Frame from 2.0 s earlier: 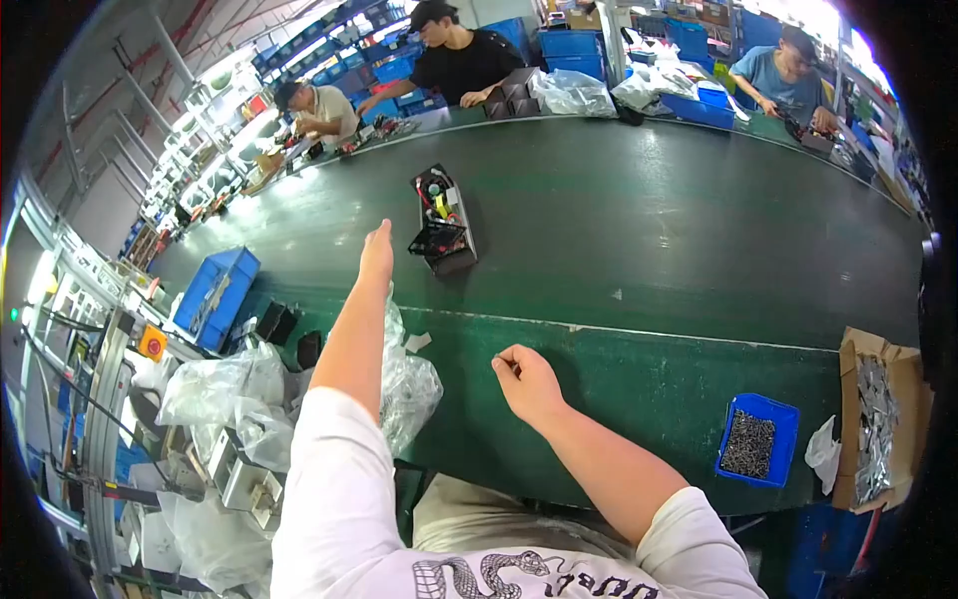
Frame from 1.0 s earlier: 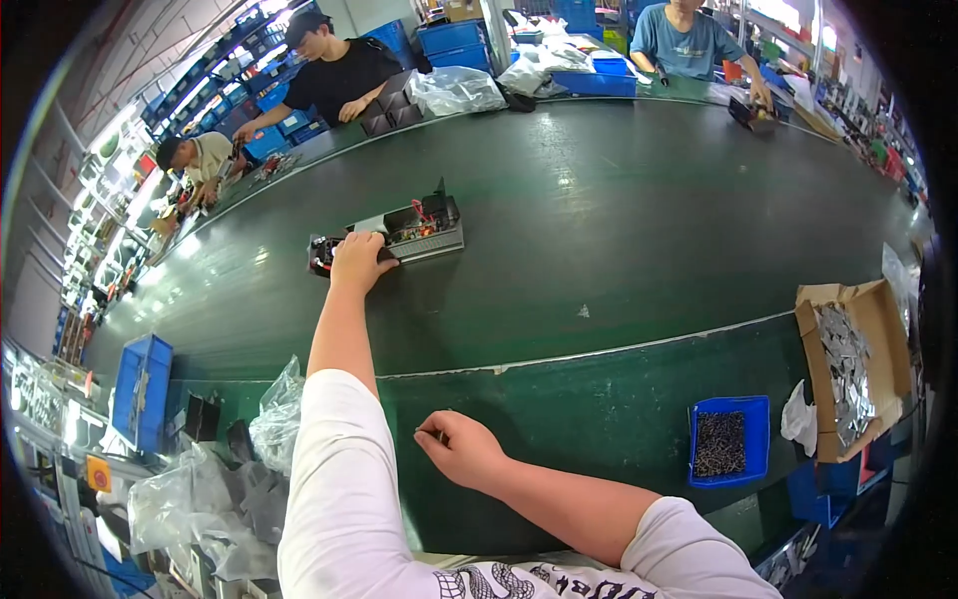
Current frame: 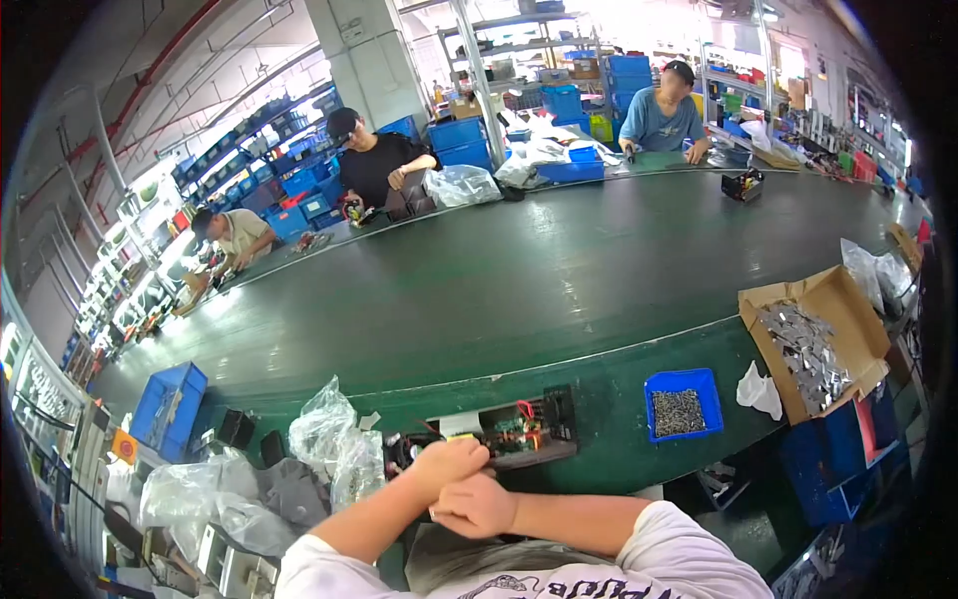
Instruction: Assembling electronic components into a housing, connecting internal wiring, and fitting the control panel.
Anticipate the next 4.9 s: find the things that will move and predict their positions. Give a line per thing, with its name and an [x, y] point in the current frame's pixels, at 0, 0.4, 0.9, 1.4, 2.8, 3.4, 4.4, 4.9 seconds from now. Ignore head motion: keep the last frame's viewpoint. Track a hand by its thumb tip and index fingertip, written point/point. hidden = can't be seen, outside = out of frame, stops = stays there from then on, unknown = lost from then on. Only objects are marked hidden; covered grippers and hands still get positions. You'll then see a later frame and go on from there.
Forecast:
open inverter housing with circuit board: [486, 436] [498, 448] [503, 460] [498, 461] [504, 464] [511, 470] [523, 474] [521, 473]
left hand: [491, 476]/[473, 463] [490, 494]/[480, 485] [363, 466]/[402, 457] [376, 454]/[413, 463] [394, 441]/[419, 439] [438, 485]/[439, 456] [495, 483]/[466, 449] [488, 486]/[464, 451]
right hand: [436, 519]/[435, 513] [497, 454]/[501, 450] [499, 460]/[508, 457] [495, 455]/[506, 451] [553, 454]/[555, 449] [552, 455]/[554, 453] [551, 472]/[550, 463] [537, 465]/[546, 454]

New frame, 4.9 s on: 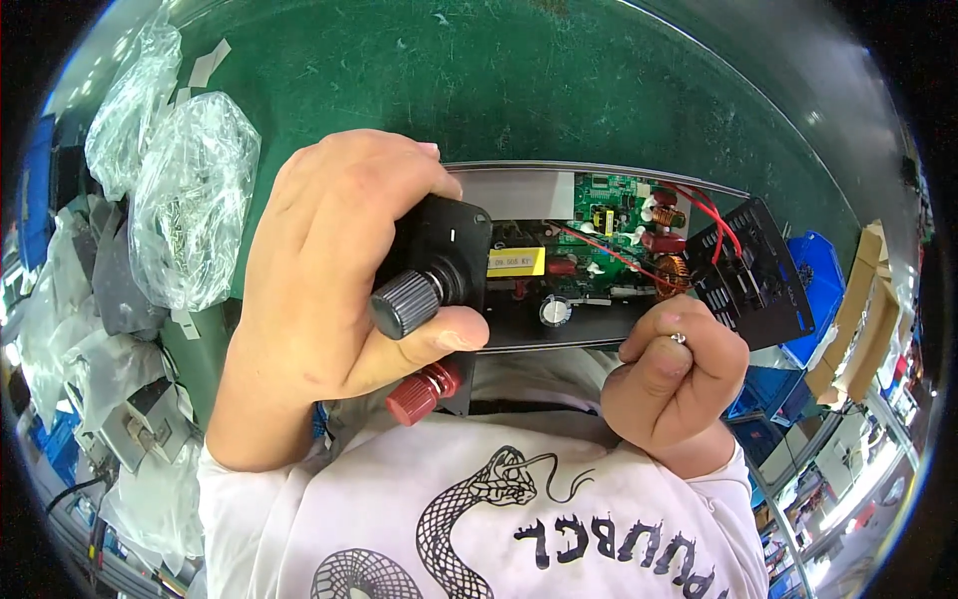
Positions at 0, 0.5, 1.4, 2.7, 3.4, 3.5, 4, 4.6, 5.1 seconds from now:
open inverter housing with circuit board: [551, 258] [548, 254] [473, 183] stops
small silver screw: [678, 340] [653, 300] hidden hidden hidden hidden [550, 250] hidden hidden
left hand: [496, 369]/[428, 183] [439, 354]/[411, 168] [459, 425]/[470, 412] [477, 410]/[491, 413] [475, 408]/[502, 396] [470, 402]/[493, 390] [470, 325]/[484, 311] [473, 280]/[499, 259] [471, 282]/[492, 261]
right hand: [645, 357]/[661, 309] [613, 303]/[629, 284] [480, 418]/[493, 411] [502, 402]/[510, 392] [516, 387]/[519, 376] [534, 365]/[542, 354] [541, 267]/[558, 268] stops

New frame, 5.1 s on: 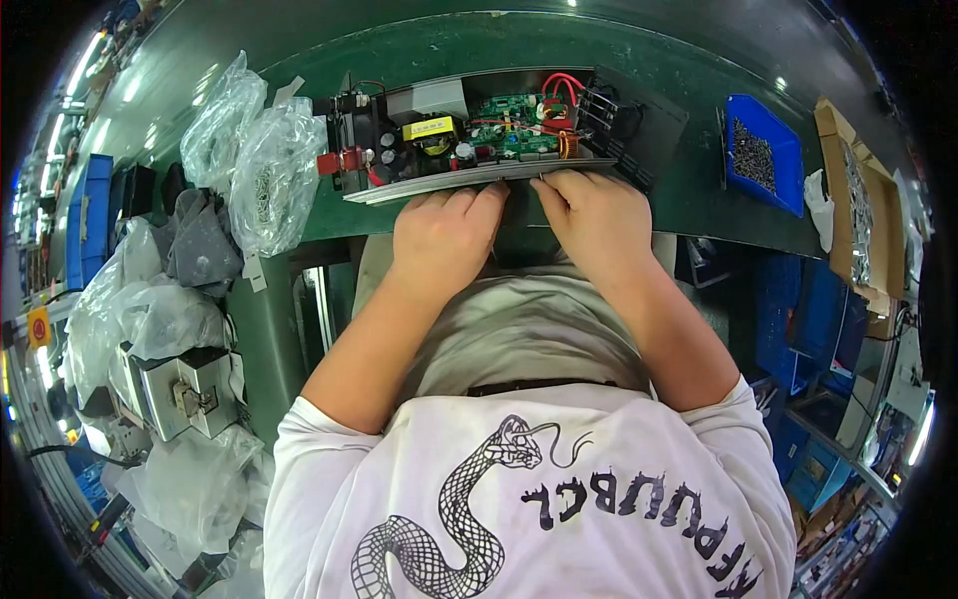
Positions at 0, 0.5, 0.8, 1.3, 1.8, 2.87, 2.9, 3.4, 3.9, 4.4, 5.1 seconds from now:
open inverter housing with circuit board: [470, 133] [471, 133] [474, 131] [469, 130] [468, 130] [474, 193] stops
left hand: [487, 212]/[498, 189] [489, 208]/[498, 188] [493, 206]/[499, 188] [493, 199]/[492, 189] [488, 198]/[485, 191] [488, 255]/[485, 240] [487, 260]/[485, 245] [486, 268]/[489, 248] [489, 267]/[490, 252] [497, 261]/[489, 251] [503, 260]/[489, 250]
right hand: [542, 189]/[552, 186] [540, 188]/[549, 187] [541, 188]/[551, 189] [536, 187]/[549, 192] [533, 186]/[548, 191] [558, 262]/[557, 221] [559, 256]/[557, 211] [567, 259]/[566, 199] [562, 256]/[561, 204] [559, 253]/[563, 213] [554, 256]/[554, 239]

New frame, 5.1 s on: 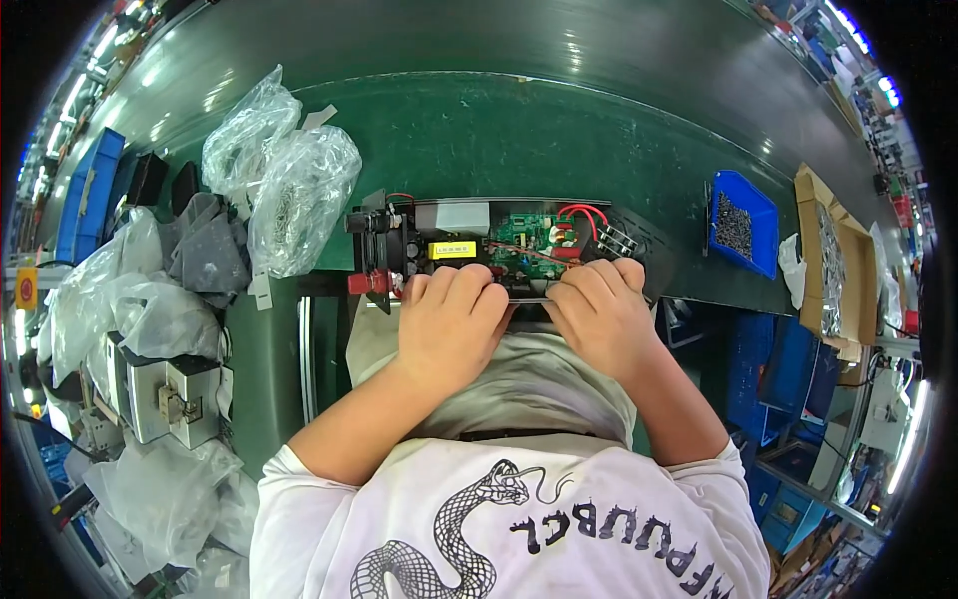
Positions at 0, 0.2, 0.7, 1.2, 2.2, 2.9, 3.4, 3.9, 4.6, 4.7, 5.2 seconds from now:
left hand: [504, 311]/[495, 301] [505, 312]/[497, 300] [505, 302]/[503, 287] [501, 309]/[504, 293] [515, 315]/[522, 301] [523, 305]/[532, 288] [523, 308]/[530, 293] [495, 312]/[502, 287] [489, 313]/[488, 307] stops
right hand: [550, 310]/[552, 295] [551, 308]/[554, 298] [554, 300]/[557, 288] [557, 303]/[562, 291] [571, 313]/[568, 281] [575, 309]/[567, 295] [575, 309]/[569, 293] [676, 255]/[682, 241] [705, 211]/[712, 211] [709, 177]/[708, 171] [600, 305]/[583, 284]

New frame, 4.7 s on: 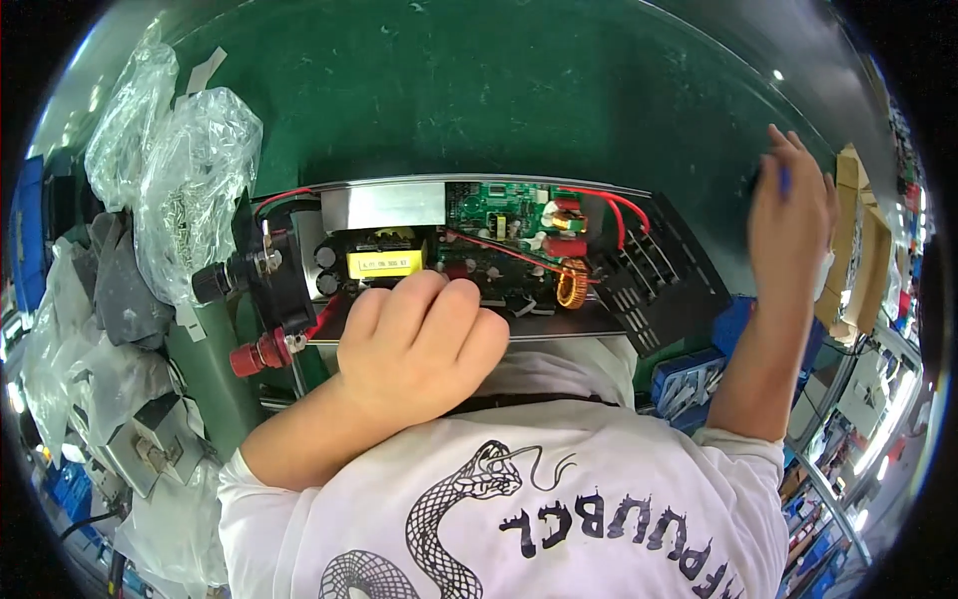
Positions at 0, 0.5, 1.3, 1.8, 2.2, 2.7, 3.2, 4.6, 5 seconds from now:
open inverter housing with circuit board: [452, 255] [455, 259] [450, 248] [449, 242] [450, 239] stops
left hand: [469, 325]/[470, 327] [469, 327]/[470, 333] [476, 323]/[472, 324] [479, 305]/[471, 319] [482, 305]/[471, 318] [479, 304]/[471, 318] [480, 302]/[471, 316] [479, 307]/[471, 316] [486, 320]/[509, 274]
right hand: [774, 155]/[772, 146] [618, 333]/[600, 304] [595, 326]/[592, 314] [600, 309]/[625, 306] [602, 306]/[610, 305] [597, 310]/[606, 309] [595, 326]/[599, 322] [583, 311]/[607, 314] [600, 317]/[601, 317]

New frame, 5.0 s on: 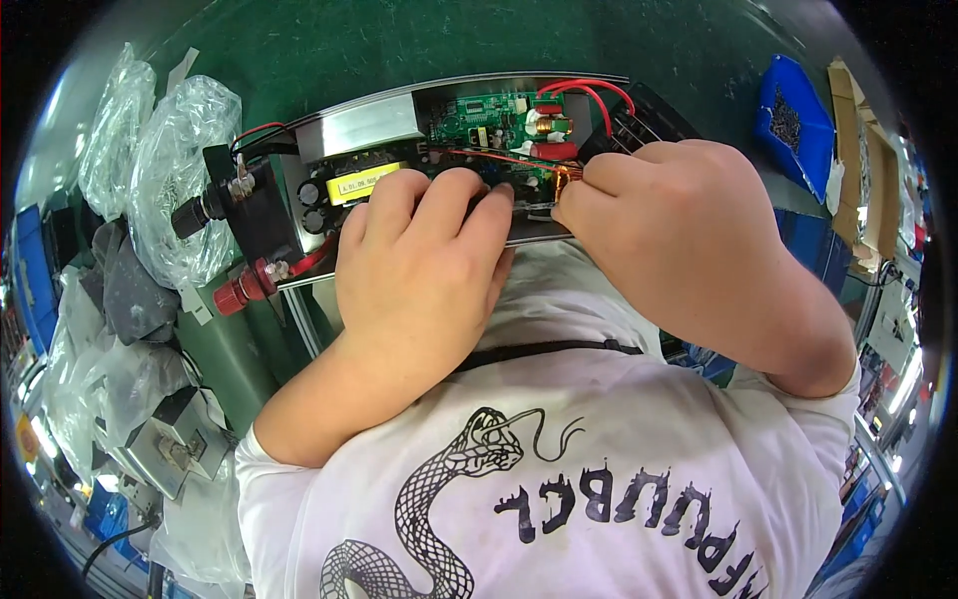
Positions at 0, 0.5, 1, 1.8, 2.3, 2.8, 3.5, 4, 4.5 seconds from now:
left hand: [488, 249]/[503, 193] [486, 254]/[498, 213] [485, 255]/[497, 206] [488, 253]/[498, 220] [484, 257]/[495, 212] [488, 253]/[504, 212] [494, 249]/[504, 208] stops
right hand: [608, 228]/[608, 225] [601, 228]/[610, 222] [609, 237]/[609, 220] [596, 233]/[611, 230] [593, 231]/[610, 226] [587, 224]/[611, 217] [597, 214]/[613, 203] [594, 218]/[593, 211] [578, 208]/[593, 200]

